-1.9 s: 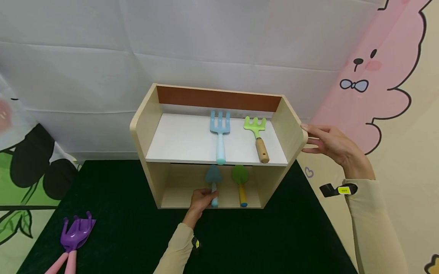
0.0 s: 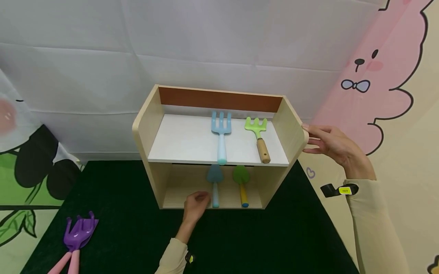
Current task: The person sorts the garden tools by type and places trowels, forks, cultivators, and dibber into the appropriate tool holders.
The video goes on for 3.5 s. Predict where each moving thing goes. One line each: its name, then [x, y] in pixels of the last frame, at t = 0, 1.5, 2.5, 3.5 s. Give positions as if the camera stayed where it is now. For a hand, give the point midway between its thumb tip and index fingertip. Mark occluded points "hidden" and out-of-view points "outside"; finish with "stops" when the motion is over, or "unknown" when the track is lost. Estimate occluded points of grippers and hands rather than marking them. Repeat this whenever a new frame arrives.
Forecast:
left hand: [203, 194] [182, 208] [155, 218] [122, 230]

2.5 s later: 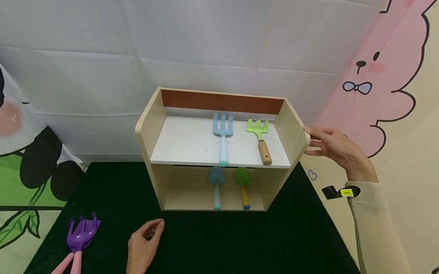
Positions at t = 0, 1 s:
left hand: [157, 220] [124, 232]

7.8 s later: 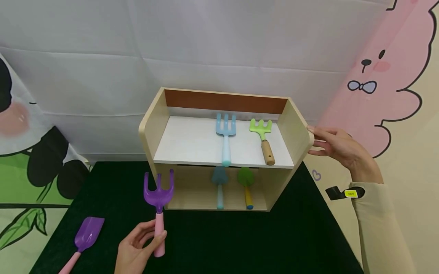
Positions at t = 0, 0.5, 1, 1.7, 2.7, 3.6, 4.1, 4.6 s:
purple three-prong fork with pink handle: [159, 207] [168, 194] [171, 178] [170, 158] [180, 139] [186, 138] stops
left hand: [158, 222] [165, 209] [167, 196] [163, 176] [174, 150] [179, 145] stops

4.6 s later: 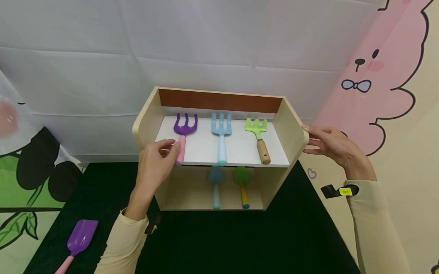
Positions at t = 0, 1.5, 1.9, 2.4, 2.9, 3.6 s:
left hand: [172, 142] [152, 169] [145, 179] [137, 190] [129, 201] [116, 217]

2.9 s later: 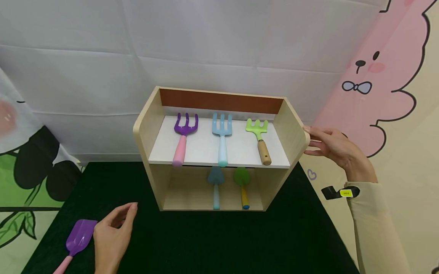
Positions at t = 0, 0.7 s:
left hand: [129, 201] [116, 217]

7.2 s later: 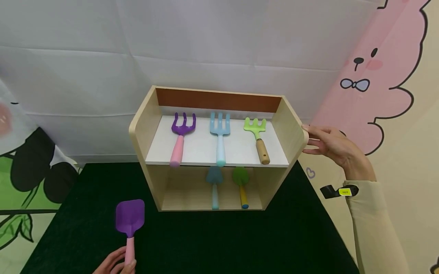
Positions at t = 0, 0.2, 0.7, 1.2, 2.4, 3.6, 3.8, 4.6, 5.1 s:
purple shovel with pink handle: hidden [138, 233] [154, 228] [166, 219] [177, 197] [181, 189] [182, 188] [186, 187] [186, 186]

